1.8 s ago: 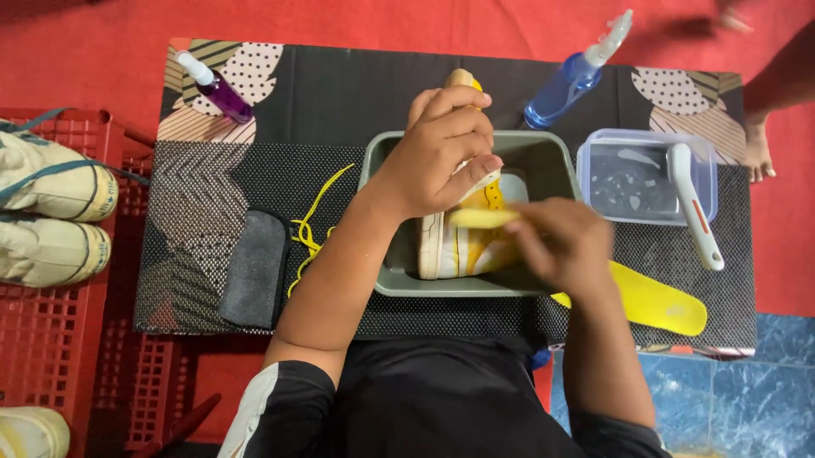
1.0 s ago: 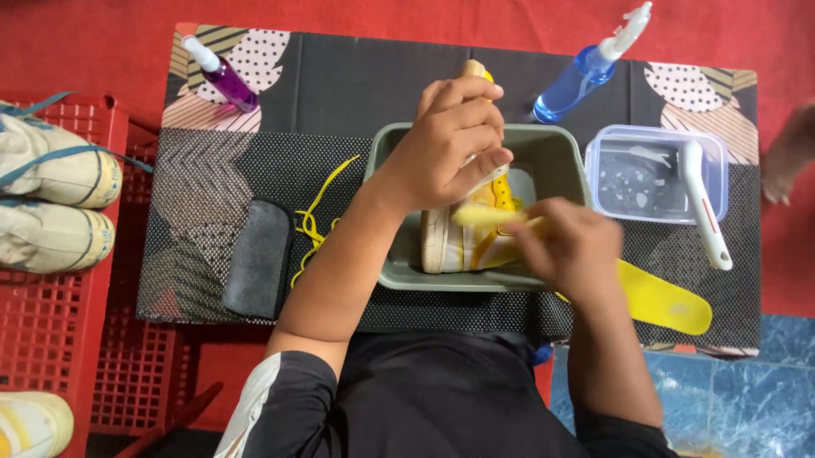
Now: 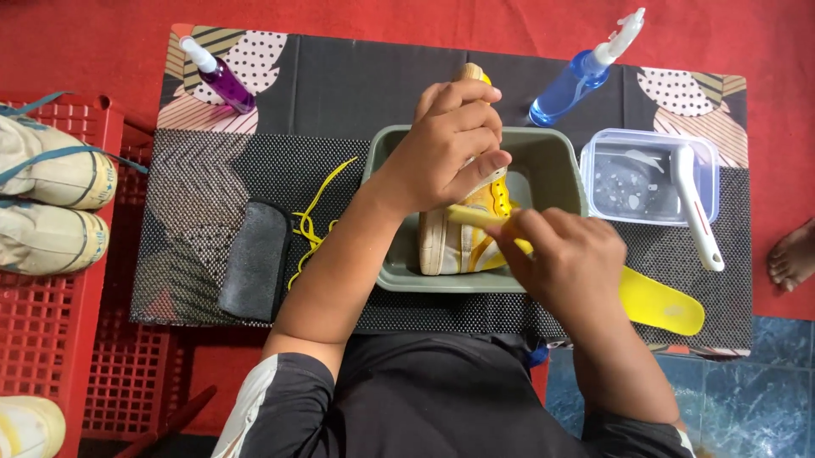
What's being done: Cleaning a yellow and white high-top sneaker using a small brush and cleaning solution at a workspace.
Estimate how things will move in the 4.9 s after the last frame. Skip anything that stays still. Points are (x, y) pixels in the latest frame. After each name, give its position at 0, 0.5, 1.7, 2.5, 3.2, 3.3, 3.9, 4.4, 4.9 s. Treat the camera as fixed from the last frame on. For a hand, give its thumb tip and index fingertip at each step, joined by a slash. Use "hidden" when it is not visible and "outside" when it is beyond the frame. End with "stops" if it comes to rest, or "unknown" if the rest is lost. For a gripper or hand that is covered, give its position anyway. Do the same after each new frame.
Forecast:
small yellow brush: (494, 225) (504, 218) (526, 209) (555, 189) (535, 198) (529, 196) (549, 183) (536, 199) (538, 206)
right hand: (493, 221)/(524, 235) (503, 216)/(531, 231) (524, 211)/(538, 205) (555, 187)/(566, 189) (539, 195)/(543, 193) (537, 194)/(537, 190) (534, 190)/(564, 182) (519, 206)/(548, 204) (523, 213)/(544, 203)

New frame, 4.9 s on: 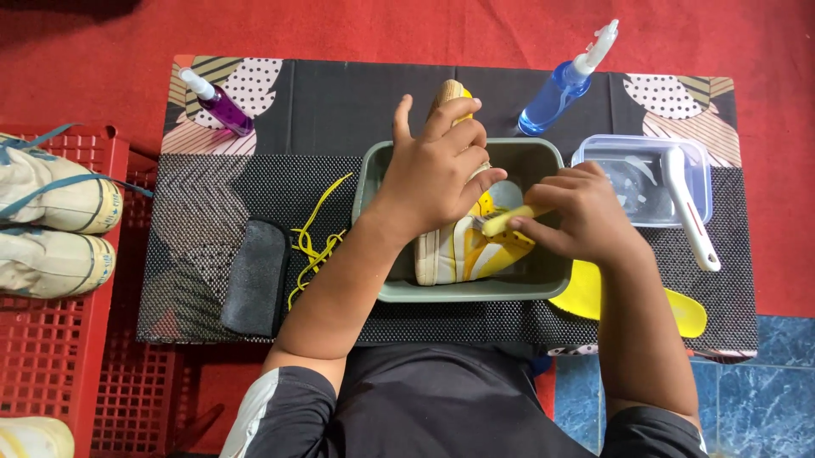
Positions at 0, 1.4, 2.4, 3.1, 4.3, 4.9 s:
small yellow brush: (525, 215) (534, 196) (521, 212) (521, 202) (526, 223) (523, 204)
right hand: (510, 222)/(531, 212) (520, 210)/(545, 192) (503, 221)/(527, 207) (503, 210)/(530, 201) (509, 230)/(528, 217) (508, 215)/(522, 202)

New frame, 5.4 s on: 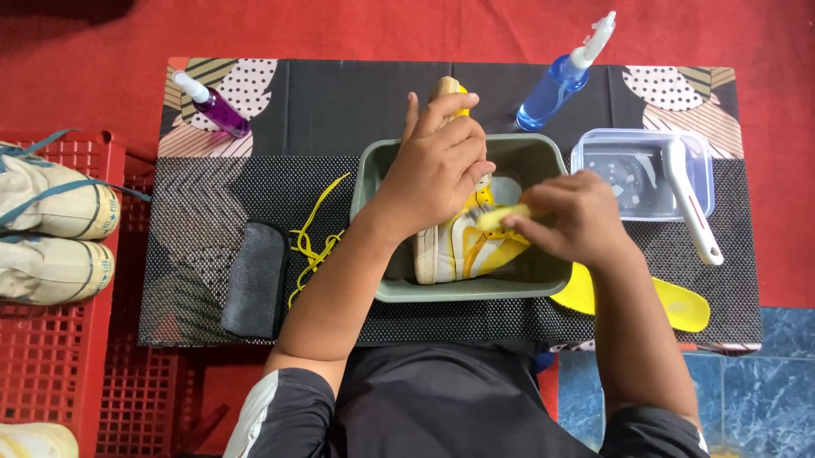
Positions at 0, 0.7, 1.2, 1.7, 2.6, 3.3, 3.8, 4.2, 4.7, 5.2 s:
small yellow brush: (521, 212) (525, 201) (525, 216) (528, 223) (529, 218) (536, 201) (534, 194) (528, 195) (522, 215) (528, 218)
right hand: (506, 221)/(523, 211) (509, 211)/(526, 197) (510, 222)/(524, 209) (515, 227)/(529, 218) (510, 224)/(523, 211) (524, 214)/(539, 199) (519, 200)/(544, 196) (512, 205)/(541, 196) (506, 224)/(533, 214) (515, 226)/(534, 215)

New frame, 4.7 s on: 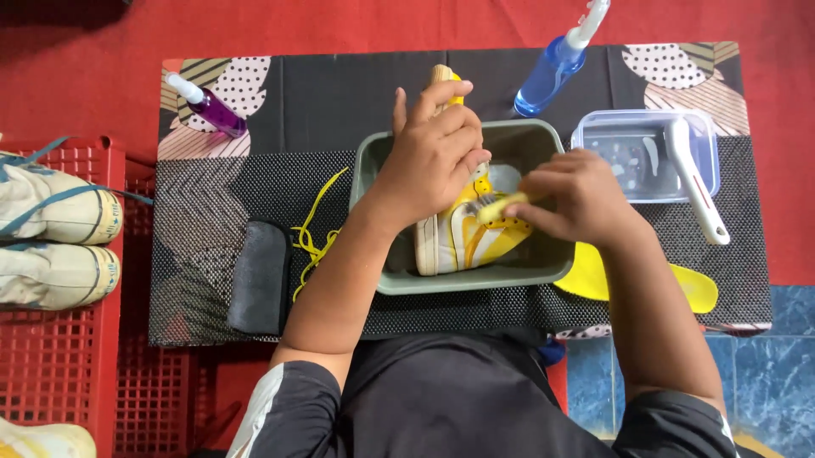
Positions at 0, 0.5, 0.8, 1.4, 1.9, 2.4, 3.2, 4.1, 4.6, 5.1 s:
small yellow brush: (521, 201) (527, 204) (522, 200) (532, 189) (527, 184) (512, 199) (516, 198) (519, 192) (520, 203) (525, 205)
right hand: (504, 211)/(531, 200) (513, 213)/(533, 201) (506, 211)/(527, 199) (518, 201)/(530, 188) (514, 193)/(528, 182) (497, 207)/(519, 195) (504, 205)/(531, 198) (494, 205)/(544, 190) (501, 212)/(543, 201) (506, 214)/(555, 206)

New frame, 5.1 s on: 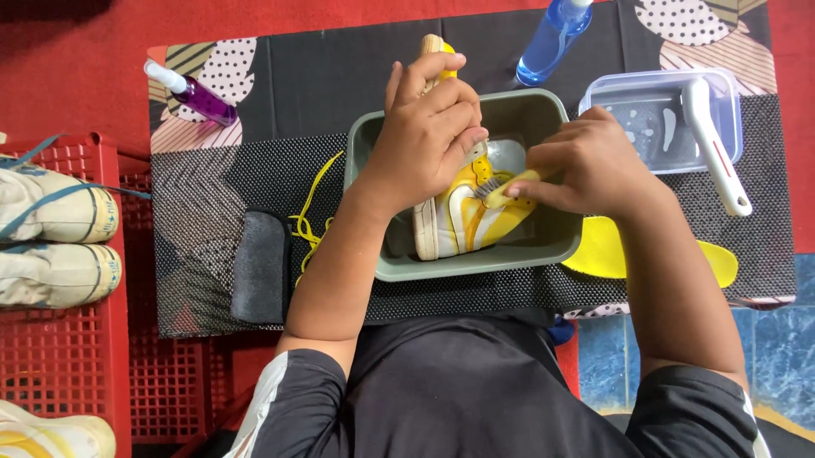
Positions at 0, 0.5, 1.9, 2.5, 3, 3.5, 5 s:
small yellow brush: (526, 181) (530, 176) (524, 166) (522, 154) (522, 159) (521, 172) (518, 160)
right hand: (506, 192)/(558, 181) (512, 186)/(545, 175) (505, 184)/(545, 159) (501, 171)/(541, 151) (498, 174)/(535, 157) (497, 187)/(542, 171) (495, 175)/(533, 155)

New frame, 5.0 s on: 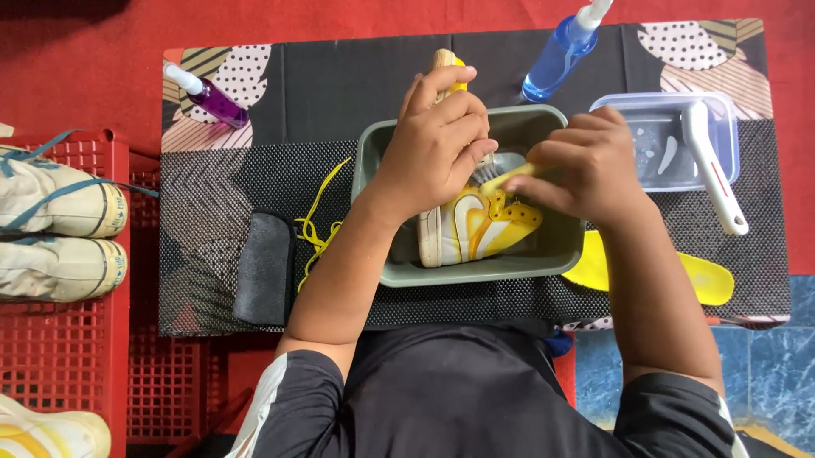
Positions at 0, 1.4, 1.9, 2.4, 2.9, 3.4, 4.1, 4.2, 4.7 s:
small yellow brush: (523, 173) (533, 200) (529, 182) (525, 168) (514, 186) (524, 202) (521, 186) (520, 203) (515, 205)
right hand: (501, 187)/(538, 169) (511, 211)/(560, 201) (511, 196)/(544, 176) (503, 182)/(538, 162) (491, 201)/(528, 183) (503, 212)/(552, 204) (496, 196)/(539, 185) (499, 212)/(547, 204) (496, 214)/(538, 203)

